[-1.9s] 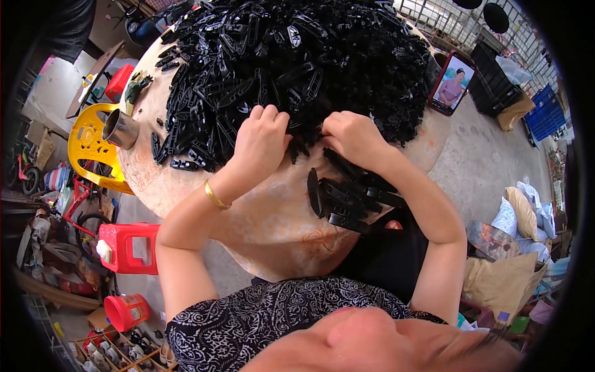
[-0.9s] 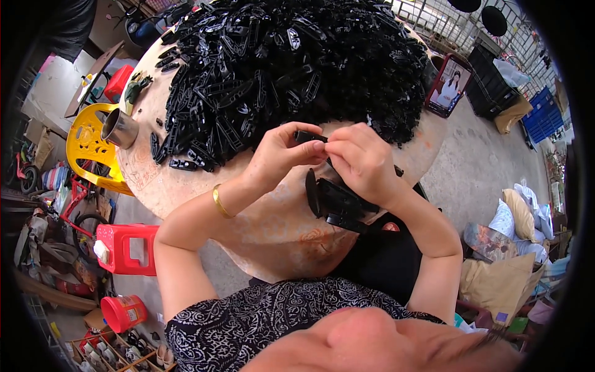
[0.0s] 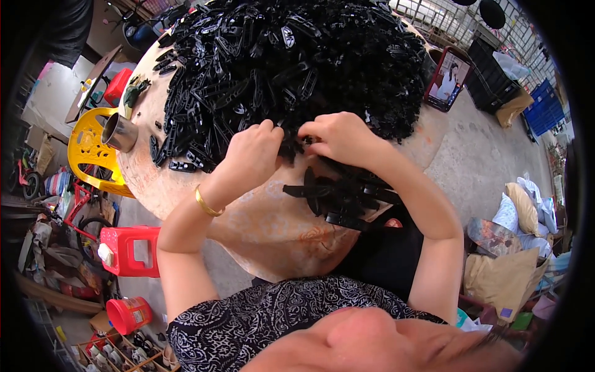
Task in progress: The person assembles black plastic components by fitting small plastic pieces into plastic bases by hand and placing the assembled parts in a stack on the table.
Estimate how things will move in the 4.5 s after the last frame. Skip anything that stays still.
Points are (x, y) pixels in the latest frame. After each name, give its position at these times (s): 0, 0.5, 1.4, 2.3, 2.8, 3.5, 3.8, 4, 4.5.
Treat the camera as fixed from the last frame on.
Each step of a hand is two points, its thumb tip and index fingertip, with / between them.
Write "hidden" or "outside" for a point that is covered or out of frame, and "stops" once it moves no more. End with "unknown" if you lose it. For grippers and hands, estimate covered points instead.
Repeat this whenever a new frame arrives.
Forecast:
black oval plastic base: hidden (307, 131) (310, 155) (337, 161) (344, 175) stops
black oval plastic base: hidden hidden hidden (268, 144) (285, 145) (311, 148) (310, 148) (311, 138) (311, 163)
small black plastic piece: (306, 140) (331, 120) (318, 149) hidden hidden hidden hidden hidden hidden
left hand: (278, 158)/(271, 145) (300, 127)/(304, 115) (310, 134)/(321, 145) (332, 199)/(349, 164) (272, 146)/(263, 139) (324, 158)/(323, 144) (325, 159)/(323, 144) (319, 146)/(321, 127) (315, 139)/(329, 154)
right hand: (309, 149)/(310, 137) (336, 127)/(335, 117) (334, 156)/(326, 152) (339, 136)/(334, 127) (316, 134)/(319, 128) (337, 146)/(337, 137) (335, 146)/(335, 141) (336, 146)/(336, 142) (343, 162)/(334, 155)

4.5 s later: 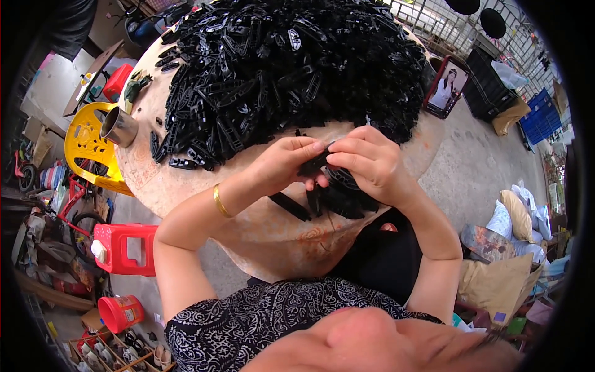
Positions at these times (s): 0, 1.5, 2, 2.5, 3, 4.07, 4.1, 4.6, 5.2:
black oval plastic base: hidden hidden hidden (311, 136) (314, 143) (334, 166) stops
black oval plastic base: hidden hidden hidden hidden hidden hidden hidden (289, 113) (312, 135)
small black plastic piece: hidden hidden (333, 121) (331, 137) (326, 141) hidden hidden hidden hidden
left hand: (317, 140)/(330, 156) (297, 131)/(287, 123) (290, 130)/(281, 116) (315, 141)/(309, 126) (321, 152)/(315, 136) (319, 149)/(318, 143) (314, 145)/(315, 137) (290, 114)/(292, 103) (316, 140)/(314, 123)
right hand: (344, 163)/(336, 157) (312, 140)/(311, 133) (336, 127)/(338, 121) (339, 134)/(347, 128) (339, 150)/(334, 144) (339, 133)/(341, 124) (339, 132)/(341, 123) (330, 144)/(329, 133) (336, 139)/(340, 132)

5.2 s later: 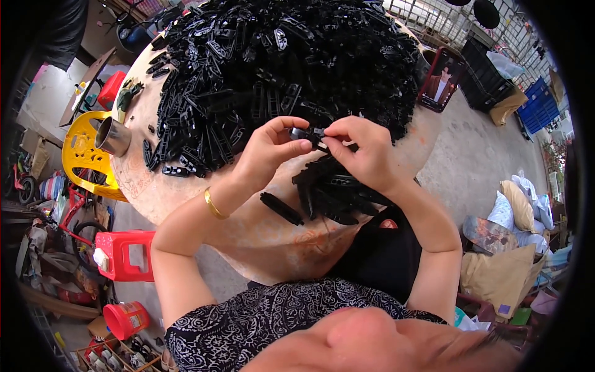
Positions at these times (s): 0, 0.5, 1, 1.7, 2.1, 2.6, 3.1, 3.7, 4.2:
black oval plastic base: (305, 136) (308, 140) (318, 145) (331, 175) (331, 175) hidden hidden hidden hidden
black oval plastic base: hidden hidden hidden (305, 110) (289, 129) (307, 138) (301, 135) (321, 143) (322, 164)
left hand: (308, 141)/(306, 124) (312, 152)/(310, 132) (310, 152)/(303, 133) (302, 131)/(310, 124) (290, 122)/(295, 118) (307, 145)/(309, 126) (307, 144)/(309, 126) (312, 144)/(310, 115) (286, 145)/(292, 128)
right hand: (329, 140)/(332, 133) (331, 153)/(329, 146) (324, 156)/(323, 141) (323, 122)/(327, 112) (326, 139)/(334, 132) (331, 129)/(331, 124) (326, 145)/(323, 139) (334, 153)/(333, 138) (331, 143)/(328, 136)

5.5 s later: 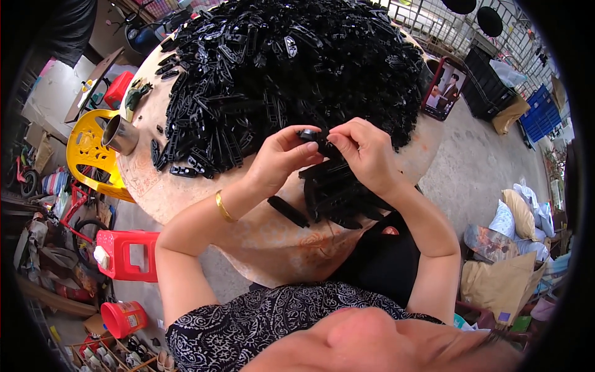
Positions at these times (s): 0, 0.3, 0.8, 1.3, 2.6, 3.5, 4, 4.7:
black oval plastic base: (315, 140) (308, 150) (313, 166) (325, 156) hidden hidden hidden hidden
black oval plastic base: hidden hidden hidden hidden (309, 140) (313, 165) (328, 163) (330, 163)
small black plastic piece: (326, 137) (322, 154) hidden hidden hidden hidden hidden hidden
small black plastic piece: hidden hidden hidden hidden (324, 138) (325, 153) hidden hidden
left hand: (311, 142)/(318, 129) (301, 126)/(320, 127) (319, 148)/(330, 152) (318, 171)/(325, 146) (321, 152)/(319, 135) (317, 148)/(328, 156) (317, 179)/(327, 152) (301, 125)/(303, 119)
right hand: (333, 135)/(336, 134) (330, 153)/(336, 146) (328, 161)/(332, 152) (333, 163)/(329, 140) (333, 144)/(333, 136) (341, 161)/(334, 158) (333, 169)/(337, 151) (317, 134)/(320, 136)

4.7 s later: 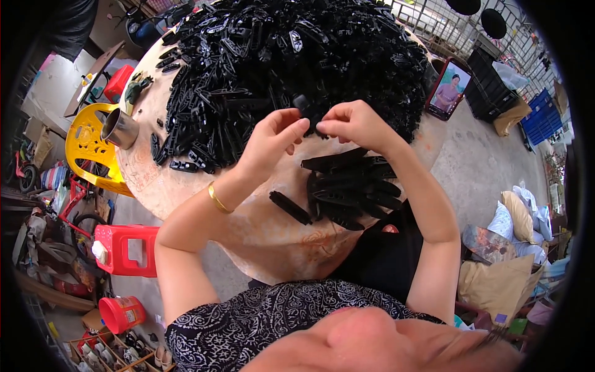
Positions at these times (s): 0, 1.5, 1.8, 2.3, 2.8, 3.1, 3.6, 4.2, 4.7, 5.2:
black oval plastic base: (303, 109) (317, 135) (314, 150) (321, 153) (329, 163) hidden hidden hidden hidden hidden
small black plastic piece: hidden hidden hidden hidden hidden hidden (323, 127) (324, 121) (323, 139) hidden
left hand: (304, 121)/(307, 115) (310, 134)/(314, 115) (311, 131)/(327, 139) (324, 160)/(329, 143) (322, 176)/(336, 147) (325, 171)/(338, 147) (275, 108)/(284, 91) (302, 124)/(311, 119) (308, 132)/(310, 121) (317, 147)/(314, 123)
right hand: (320, 130)/(323, 132) (342, 140)/(340, 136) (338, 153)/(333, 147) (342, 159)/(332, 152) (339, 149)/(333, 132) (331, 124)/(331, 115) (326, 132)/(329, 125) (339, 126)/(340, 120) (333, 150)/(330, 142) (333, 143)/(328, 131)

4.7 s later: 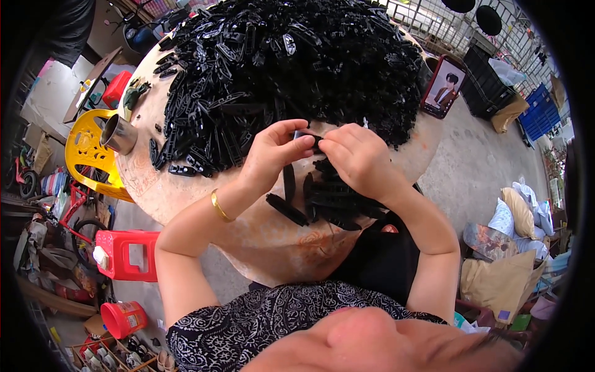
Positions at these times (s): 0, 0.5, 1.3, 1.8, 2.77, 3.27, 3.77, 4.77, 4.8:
black oval plastic base: (309, 139) (316, 139) (327, 147) hidden hidden hidden hidden hidden hidden
black oval plastic base: hidden hidden hidden (315, 138) (308, 165) (324, 155) (327, 148) hidden hidden
left hand: (304, 134)/(306, 123) (313, 148)/(310, 125) (245, 113)/(251, 100) (310, 141)/(309, 119) (313, 139)/(324, 152) (317, 170)/(325, 145) (331, 189)/(344, 168) (302, 134)/(311, 118) (303, 136)/(311, 119)
right hand: (329, 151)/(326, 143) (328, 144)/(324, 133) (344, 133)/(342, 128) (336, 135)/(335, 127) (330, 164)/(325, 160) (329, 164)/(330, 145) (344, 123)/(340, 115) (332, 135)/(333, 127) (331, 137)/(333, 129)

